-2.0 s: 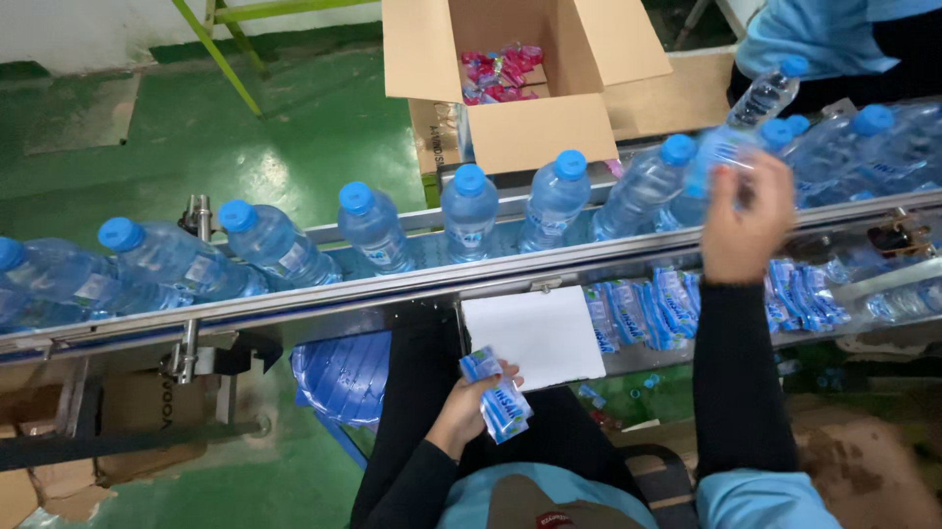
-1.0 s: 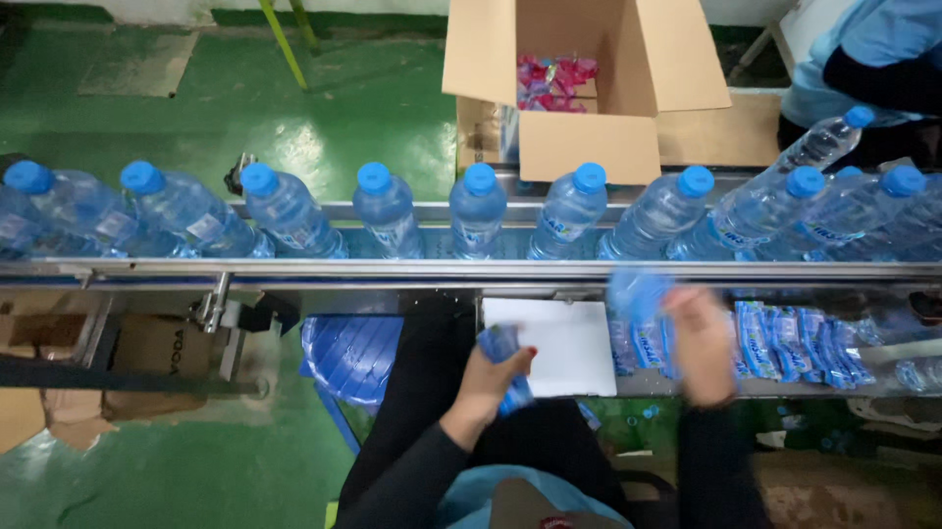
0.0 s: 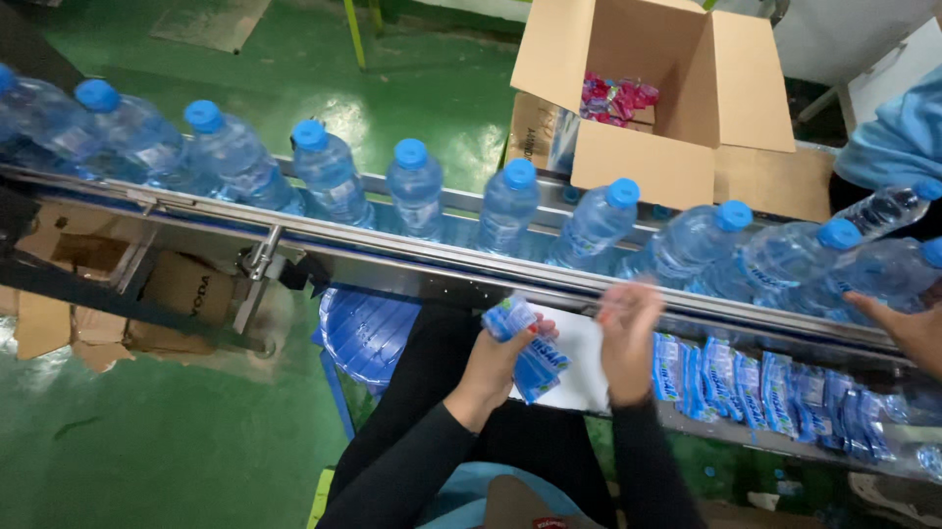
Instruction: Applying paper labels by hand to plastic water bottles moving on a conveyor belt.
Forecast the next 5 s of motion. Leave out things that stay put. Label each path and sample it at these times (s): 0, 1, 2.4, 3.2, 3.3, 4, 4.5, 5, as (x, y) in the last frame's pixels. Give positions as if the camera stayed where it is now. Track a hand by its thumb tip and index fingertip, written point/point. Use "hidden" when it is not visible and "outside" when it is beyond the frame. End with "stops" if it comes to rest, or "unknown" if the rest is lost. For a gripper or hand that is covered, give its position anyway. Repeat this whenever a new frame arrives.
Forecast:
stack of blue bottle labels: (525, 348) (534, 406) (517, 417) (484, 413) (482, 413) (453, 421) (435, 412) (485, 415)
blue bottle label: hidden hidden (806, 227) (599, 214) (587, 216) (500, 217) (454, 218) (454, 218)
left hand: (543, 336)/(542, 318) (544, 389)/(542, 384) (529, 412)/(533, 403) (494, 404)/(501, 397) (494, 404)/(502, 397) (463, 409)/(471, 400) (445, 394)/(446, 388) (489, 406)/(497, 388)

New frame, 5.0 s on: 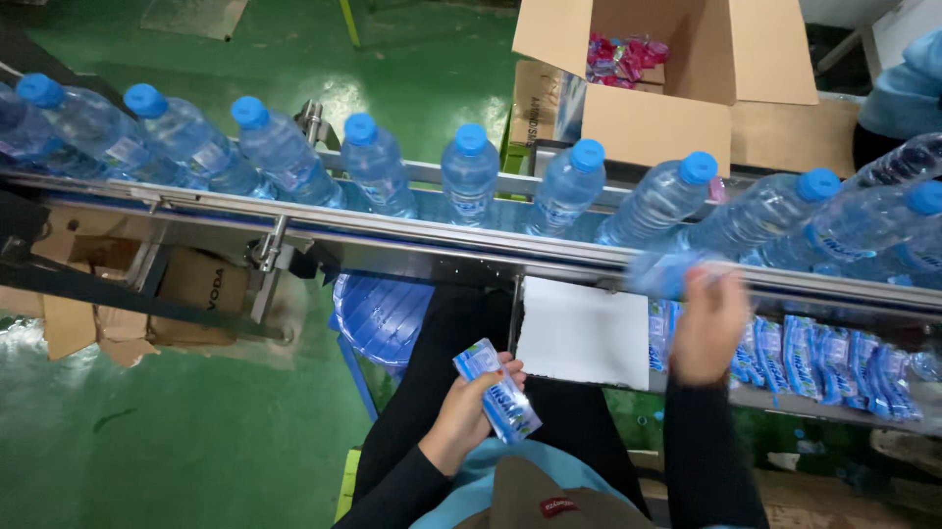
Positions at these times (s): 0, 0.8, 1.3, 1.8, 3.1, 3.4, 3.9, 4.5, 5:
stack of blue bottle labels: (497, 391) (483, 377) (484, 375) (470, 373) (494, 369) (493, 384) (475, 388) (442, 376) (473, 368)
blue bottle label: (665, 273) (554, 209) hidden hidden hidden hidden hidden hidden hidden
blue bottle label: hidden hidden hidden hidden hidden (522, 375) (637, 182) (506, 186) (532, 191)
left hand: (502, 382)/(508, 364) (493, 361)/(489, 355) (484, 347)/(495, 345) (476, 359)/(483, 346) (514, 356)/(509, 349) (507, 377)/(502, 351) (481, 378)/(491, 364) (440, 353)/(455, 347) (477, 348)/(478, 346)
right hand: (692, 285)/(681, 288) (513, 366)/(522, 354) (608, 222)/(624, 215) (581, 216)/(626, 224) (533, 350)/(541, 353) (542, 370)/(544, 368) (645, 196)/(646, 210) (523, 222)/(565, 213) (501, 363)/(505, 347)

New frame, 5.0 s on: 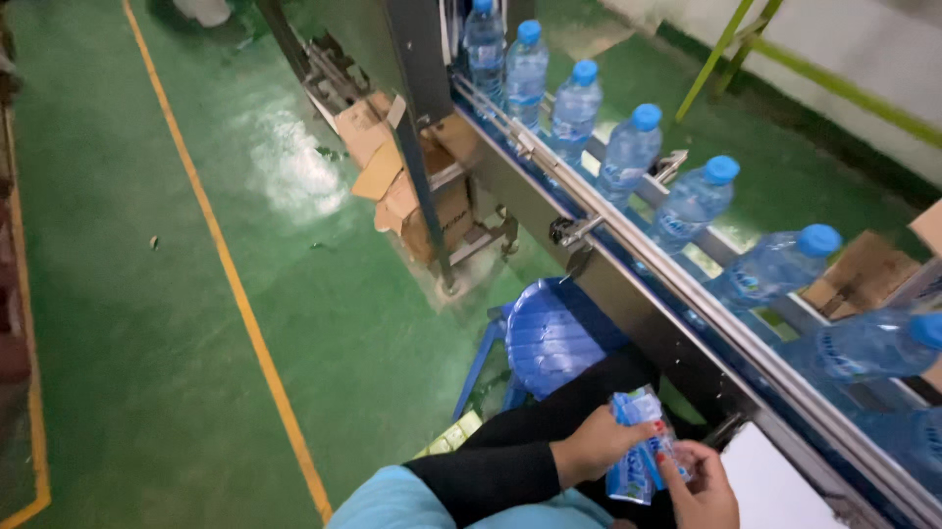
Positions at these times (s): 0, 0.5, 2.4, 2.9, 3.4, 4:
left hand: (658, 433)/(658, 432) (654, 444)/(655, 439) (678, 442)/(685, 445) (682, 443)/(684, 443) (663, 438)/(680, 434) (662, 435)/(663, 426)
right hand: (664, 464)/(676, 455) (655, 477)/(661, 476) (898, 468)/(912, 468) unknown

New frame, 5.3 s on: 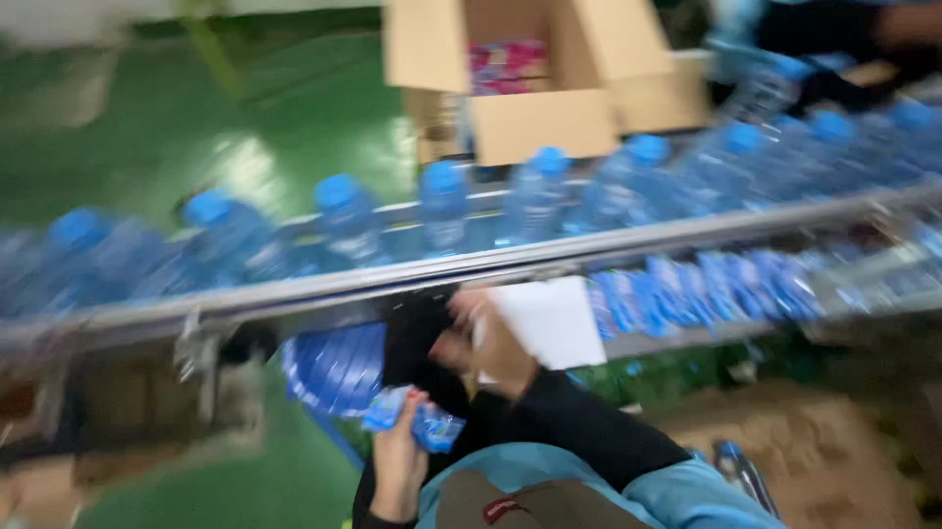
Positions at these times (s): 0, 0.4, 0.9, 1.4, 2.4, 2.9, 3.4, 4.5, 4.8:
stack of blue bottle labels: (412, 419) (427, 413) (393, 444) (401, 438) (422, 409) (417, 411) (416, 411) (400, 432) (394, 424)
blue bottle label: hidden (446, 354) (399, 186) (353, 249) hidden hidden hidden hidden hidden
left hand: (417, 403)/(412, 398) (411, 398)/(420, 382) (383, 432)/(388, 418) (396, 429)/(398, 411) (415, 384)/(425, 376) (417, 386)/(425, 378) (420, 391)/(417, 384) (388, 412)/(402, 402) (394, 404)/(392, 403)
right hand: (450, 346)/(461, 311) (465, 344)/(459, 353) (413, 198)/(423, 205) (381, 294)/(403, 231) unknown

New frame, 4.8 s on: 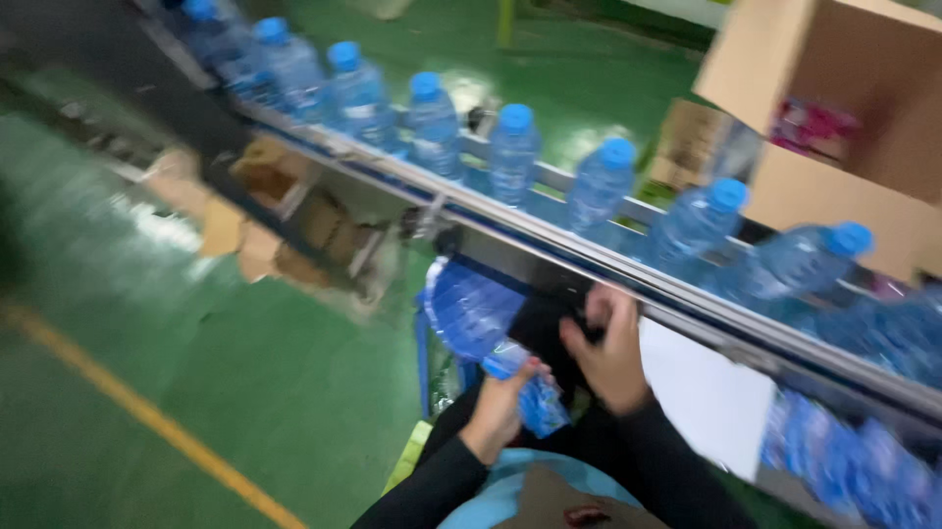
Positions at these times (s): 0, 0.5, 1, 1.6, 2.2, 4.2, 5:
stack of blue bottle labels: (527, 386) (557, 390) (556, 409) (518, 397) (538, 400) (557, 405) (567, 421)
blue bottle label: hidden hidden (693, 368) outside (721, 253) hidden hidden
left hand: (539, 371)/(535, 369) (572, 384)/(580, 384) (563, 395)/(579, 387) (527, 381)/(527, 376) (546, 381)/(549, 379) (570, 386)/(577, 385) (577, 407)/(584, 400)
right hand: (570, 331)/(593, 308) (601, 389)/(607, 378) (710, 408)/(733, 385) outside (698, 252)/(804, 226) unknown

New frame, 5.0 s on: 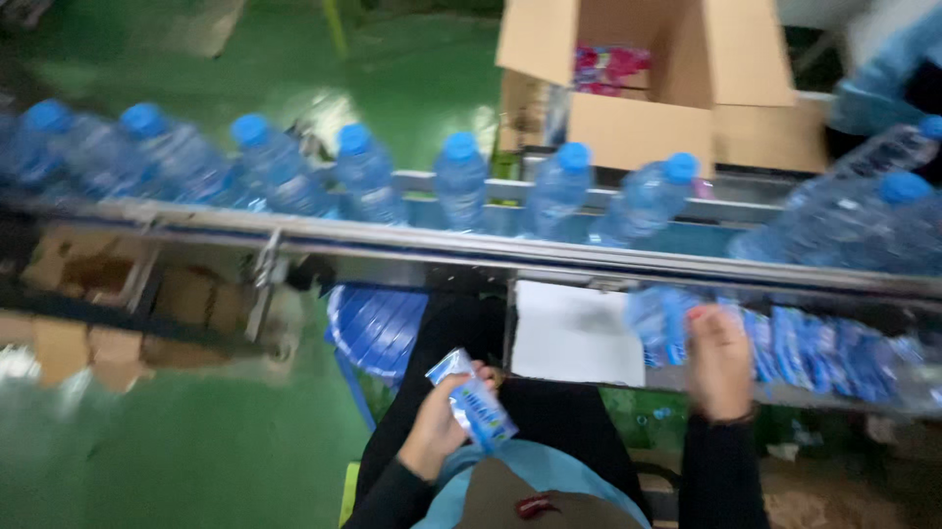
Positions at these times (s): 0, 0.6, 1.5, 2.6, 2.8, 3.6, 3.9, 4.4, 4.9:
stack of blue bottle labels: (473, 400) (458, 400) (517, 386) (497, 381) (542, 384) (547, 375) (544, 375) (539, 374) (529, 360)
blue bottle label: (661, 317) (764, 212) (619, 210) stops
blue bottle label: hidden hidden (738, 331) (831, 208) stops
blue bottle label: hidden hidden hidden hidden hidden hidden hidden (612, 335) (579, 334)
left hand: (476, 383)/(482, 373) (459, 384)/(462, 377) (514, 362)/(524, 359) (509, 369)/(502, 357) (544, 375)/(540, 368) (563, 365)/(565, 362) (561, 366)/(561, 363) (547, 348)/(557, 350) (535, 338)/(544, 322)
right hand: (694, 325)/(687, 326) (729, 213)/(827, 190) (719, 351)/(706, 342) (787, 325)/(831, 314) (572, 402)/(574, 381) (567, 380)/(570, 382) (562, 378)/(561, 376) (633, 343)/(628, 353) (596, 336)/(585, 338)

